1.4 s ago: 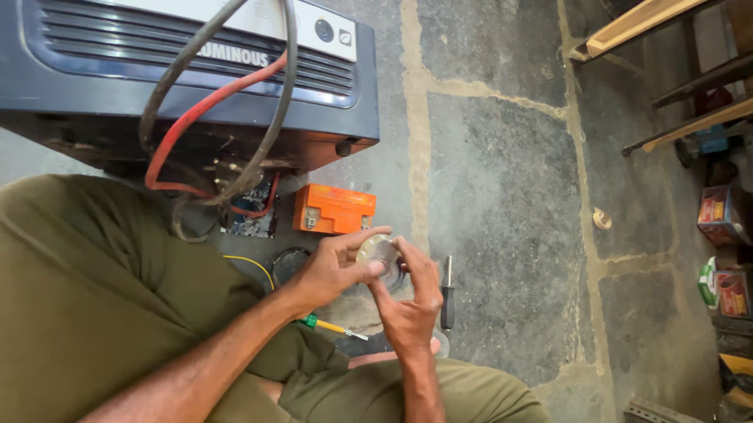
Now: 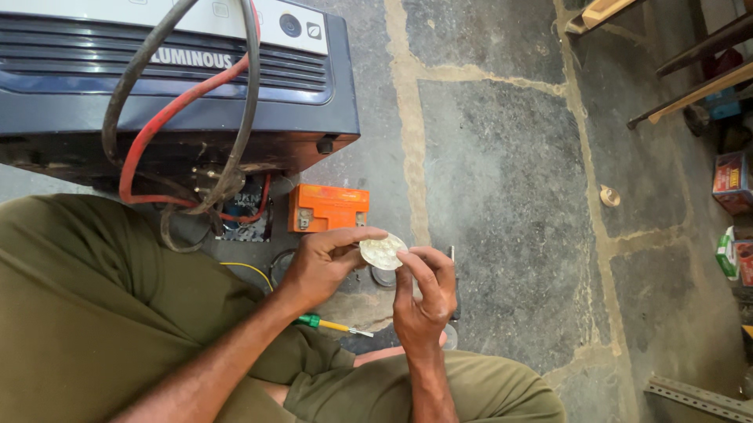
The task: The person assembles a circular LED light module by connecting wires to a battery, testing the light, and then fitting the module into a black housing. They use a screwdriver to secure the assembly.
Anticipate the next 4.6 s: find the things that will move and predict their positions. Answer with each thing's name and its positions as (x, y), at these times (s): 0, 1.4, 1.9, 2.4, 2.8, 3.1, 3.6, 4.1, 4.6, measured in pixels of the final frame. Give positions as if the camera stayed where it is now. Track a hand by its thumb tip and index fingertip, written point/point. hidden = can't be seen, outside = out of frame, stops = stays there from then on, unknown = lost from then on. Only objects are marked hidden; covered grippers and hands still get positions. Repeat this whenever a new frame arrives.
round LED module: (382, 251) (379, 249) (376, 251) (379, 251) (369, 249) (370, 258) (367, 272) (370, 289) (415, 267)
left hand: (370, 253)/(383, 235) (367, 254)/(355, 234) (362, 252)/(366, 233) (363, 252)/(366, 234) (358, 248)/(359, 233) (361, 260)/(362, 247) (360, 274)/(363, 261) (312, 305)/(312, 282) (284, 313)/(298, 255)
right hand: (399, 264)/(402, 252) (389, 260)/(396, 240) (388, 261)/(395, 250) (387, 260)/(396, 249) (369, 250)/(381, 237) (363, 252)/(369, 237) (355, 259)/(361, 239) (383, 292)/(388, 271) (428, 272)/(430, 258)

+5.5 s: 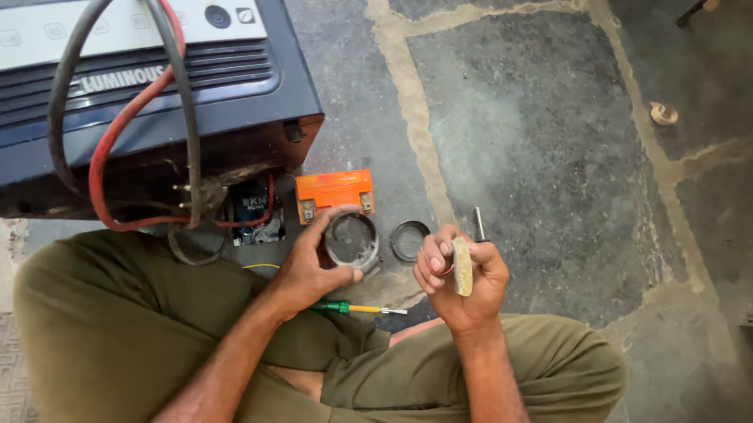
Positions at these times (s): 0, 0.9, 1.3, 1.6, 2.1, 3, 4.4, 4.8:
round LED module: (462, 267) (445, 249) (414, 258) (396, 254) (398, 251) (416, 249) (427, 248) (414, 258)
black finned lamp housing: (351, 239) (349, 253) (330, 254) (330, 254) (330, 254) (330, 254) (340, 265) (351, 243)
left hand: (357, 280)/(358, 217) (348, 268)/(344, 227) (385, 285)/(386, 221) (377, 268)/(379, 224) (377, 256)/(378, 250) (372, 246)/(368, 270) (341, 256)/(326, 255) (355, 243)/(347, 245)
right hand: (470, 244)/(451, 252) (459, 229)/(438, 233) (429, 236)/(409, 241) (414, 237)/(395, 229) (415, 234)/(395, 234) (432, 232)/(413, 229) (441, 231)/(420, 232) (431, 239)/(409, 237)

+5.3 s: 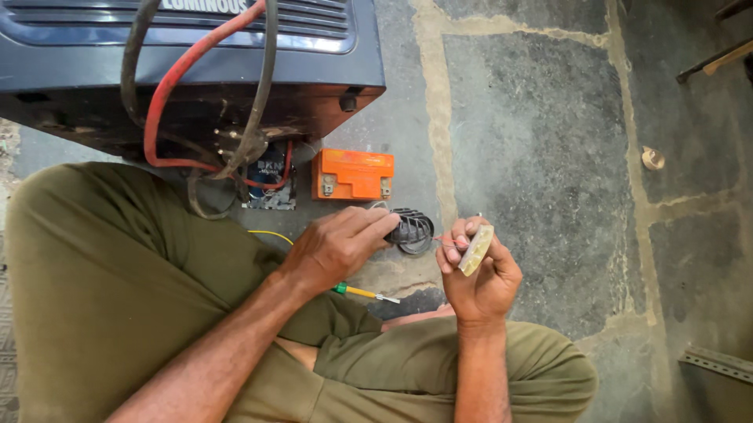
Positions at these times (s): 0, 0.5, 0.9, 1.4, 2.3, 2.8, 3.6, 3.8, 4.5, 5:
round LED module: (475, 250) (465, 253) (447, 248) (437, 245) (422, 230) (422, 228) (404, 247) (423, 258) (406, 240) (404, 240)
black finned lamp housing: (408, 228) (402, 215) (406, 212) (407, 212) (400, 207) (400, 204) (415, 226) (414, 227) (401, 206) (399, 211)
left hand: (384, 248)/(395, 213) (383, 225)/(380, 208) (379, 222)/(377, 209) (379, 222)/(377, 209) (382, 227)/(375, 210) (386, 231)/(372, 211) (390, 248)/(402, 218) (391, 245)/(403, 218) (371, 216)/(378, 202) (371, 228)/(375, 202)
right hand: (493, 237)/(472, 231) (485, 239)/(463, 235) (470, 237)/(448, 230) (459, 234)/(439, 224) (445, 224)/(433, 212) (443, 224)/(433, 211) (445, 231)/(423, 216) (444, 229)/(423, 215) (427, 232)/(412, 223) (425, 233)/(408, 225)

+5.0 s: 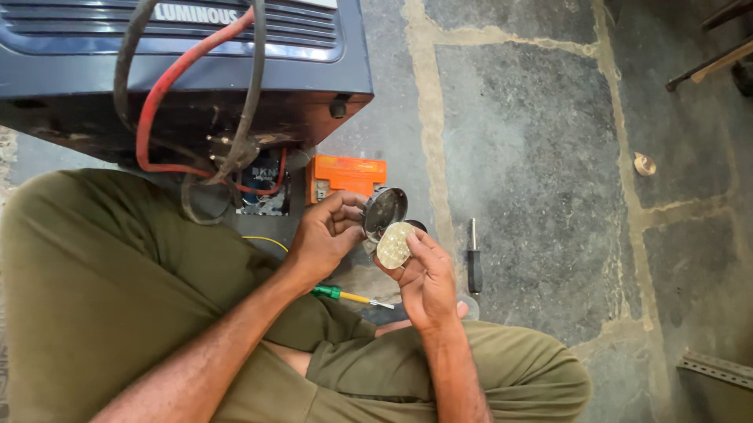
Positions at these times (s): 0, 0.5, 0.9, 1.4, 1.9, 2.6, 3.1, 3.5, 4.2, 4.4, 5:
round LED module: (395, 244) (394, 239) (388, 240) (384, 240) (385, 245) (382, 241) (374, 235) (373, 234) (370, 240) (368, 240) (375, 244)
black finned lamp housing: (385, 214) (373, 219) (369, 217) (368, 217) (382, 238) (380, 231) (372, 227) (372, 226) (371, 232) (369, 232) (377, 234)
left hand: (362, 233)/(367, 207) (357, 228)/(367, 206) (347, 235)/(364, 200) (344, 231)/(362, 197) (368, 244)/(382, 226) (385, 260)/(389, 218) (383, 249)/(381, 210) (379, 226)/(390, 211) (382, 227)/(394, 210) (381, 229)/(391, 212) (380, 258)/(387, 225)
right hand: (415, 237)/(399, 229) (412, 236)/(405, 222) (403, 237)/(404, 224) (395, 241)/(401, 223) (395, 240)/(400, 226) (393, 246)/(393, 226) (390, 235)/(393, 219) (378, 228)/(386, 214) (380, 234)/(383, 220) (377, 238)/(381, 223) (384, 256)/(394, 234)

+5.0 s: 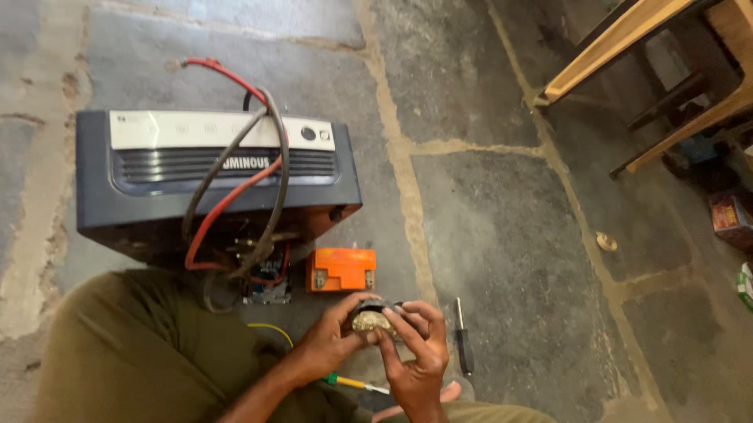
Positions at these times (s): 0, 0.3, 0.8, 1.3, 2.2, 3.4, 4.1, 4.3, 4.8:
round LED module: (372, 322) (374, 321) (372, 315) (370, 310) (374, 296) (376, 300) stops
black finned lamp housing: (373, 313) (373, 314) (370, 314) (370, 310) (374, 297) stops
left hand: (377, 335)/(381, 305) (378, 334)/(382, 303) (375, 326)/(376, 300) (372, 318)/(373, 299) (351, 275)/(371, 292) (366, 299)/(375, 289) (369, 301)/(375, 288) stops
right hand: (380, 333)/(388, 312) (380, 329)/(396, 309) (390, 321)/(403, 296) (381, 314)/(387, 297) (426, 292)/(411, 281) (383, 308)/(393, 287) stops

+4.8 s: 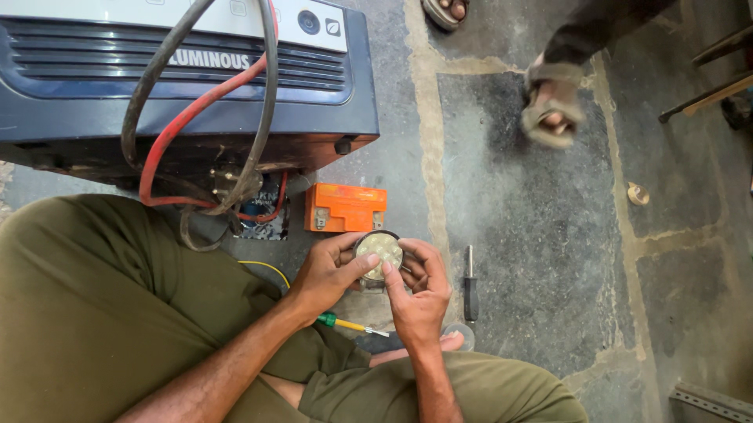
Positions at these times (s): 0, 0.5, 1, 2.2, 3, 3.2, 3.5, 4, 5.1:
black bezel ring: hidden hidden hidden (420, 255) (378, 268) (379, 267) (379, 265) (381, 262) (386, 260)
left hand: (373, 259)/(379, 240) (374, 260)/(380, 241) (371, 256)/(377, 241) (348, 235)/(372, 247) (352, 237)/(375, 254) (353, 238)/(377, 252) (353, 238)/(377, 248) (365, 251)/(382, 241) (373, 261)/(386, 237)
right hand: (387, 265)/(403, 242) (387, 266)/(405, 244) (399, 261)/(415, 241) (404, 278)/(447, 234) (375, 297)/(403, 236) (374, 297)/(408, 233) (363, 292)/(407, 235) (366, 293)/(403, 233) (404, 270)/(408, 238)

